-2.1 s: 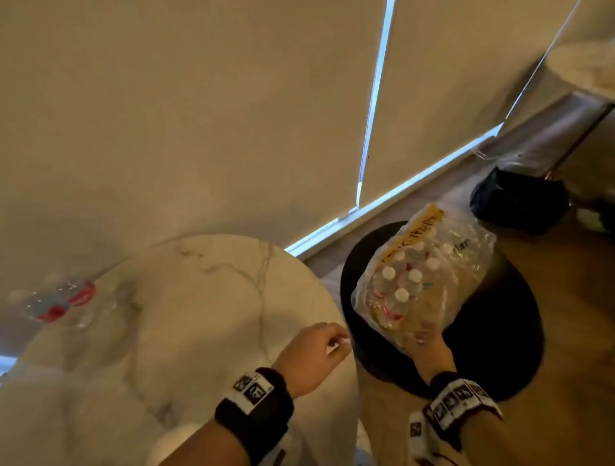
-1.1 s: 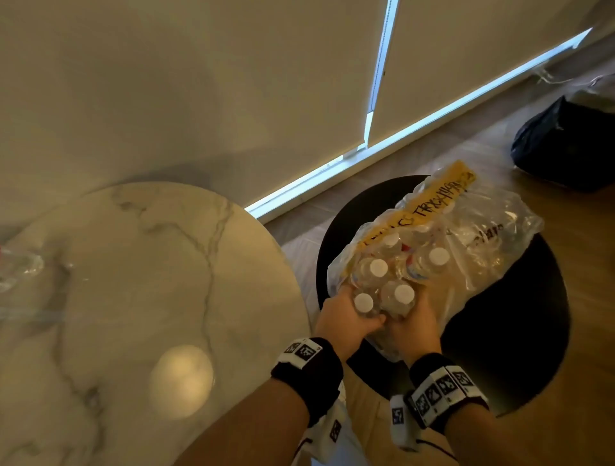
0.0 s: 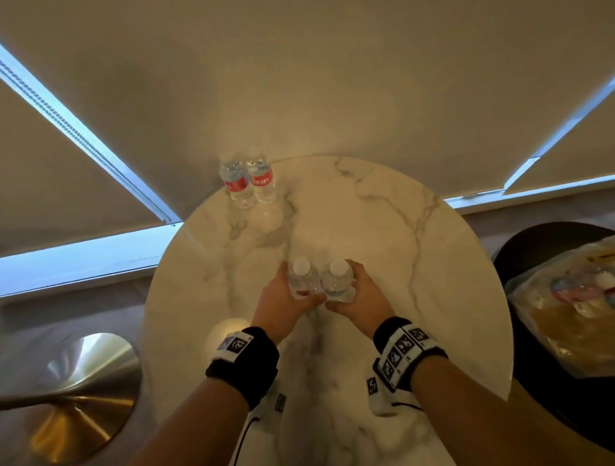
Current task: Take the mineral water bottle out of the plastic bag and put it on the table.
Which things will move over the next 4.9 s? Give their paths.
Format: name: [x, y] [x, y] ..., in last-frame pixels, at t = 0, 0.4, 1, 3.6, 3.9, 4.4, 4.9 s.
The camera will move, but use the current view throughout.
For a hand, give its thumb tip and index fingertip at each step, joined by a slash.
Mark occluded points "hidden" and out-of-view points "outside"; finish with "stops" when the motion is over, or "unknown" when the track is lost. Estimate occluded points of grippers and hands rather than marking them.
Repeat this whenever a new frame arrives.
small clear water bottle: hidden hidden [588, 288] hidden [314, 312] stops
small clear water bottle: hidden hidden outside [341, 313] stops
small clear water bottle: [611, 270] [611, 270] [611, 270] [606, 280] [574, 294] [327, 365] [307, 347]
small clear water bottle: outside outside outside outside [610, 313] [368, 366] [343, 351]
left hand: [325, 297]/[301, 269] [431, 344]/[415, 324] [605, 306]/[574, 265] outside outside/[592, 283] [356, 382]/[336, 352] [345, 397]/[319, 388]
right hand: [324, 305]/[341, 264] [493, 314]/[502, 303] [607, 298]/outside outside [597, 319]/outside [355, 390]/[374, 366] [385, 378]/[389, 360]

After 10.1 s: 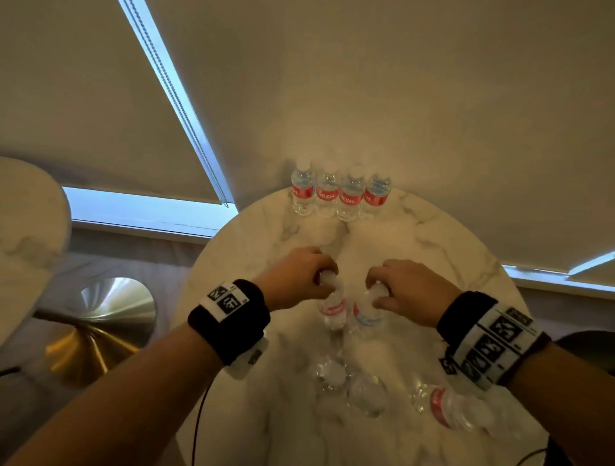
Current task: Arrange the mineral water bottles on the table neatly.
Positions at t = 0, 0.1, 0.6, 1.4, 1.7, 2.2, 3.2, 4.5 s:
small clear water bottle: [332, 303] [322, 271] [298, 209] [300, 209] [299, 203] stops
small clear water bottle: [368, 309] [360, 278] [323, 212] [326, 210] stops
small clear water bottle: [332, 373] [332, 373] [332, 373] [332, 373] [332, 373] [334, 364] [348, 213] [364, 212]
small clear water bottle: [366, 394] [366, 394] [366, 394] [366, 394] [366, 394] [363, 381] [372, 213] [389, 213]
small clear water bottle: [448, 406] [448, 406] [448, 406] [448, 406] [448, 406] [448, 406] [448, 406] [435, 333]
small clear water bottle: [502, 418] [502, 418] [502, 418] [502, 418] [502, 418] [502, 418] [502, 418] [470, 320]
left hand: [333, 292]/[336, 274] [324, 260]/[325, 244] [300, 198]/[308, 188] [304, 200]/[305, 175] [319, 264]/[323, 251] [341, 381]/[349, 355] [356, 200]/[351, 195] [456, 339]/[457, 318]
right hand: [371, 304]/[368, 288] [364, 272]/[362, 258] [335, 197]/[321, 195] [327, 211]/[319, 189] [356, 293]/[352, 275] [367, 391]/[360, 370] [376, 204]/[372, 192] [483, 324]/[482, 309]

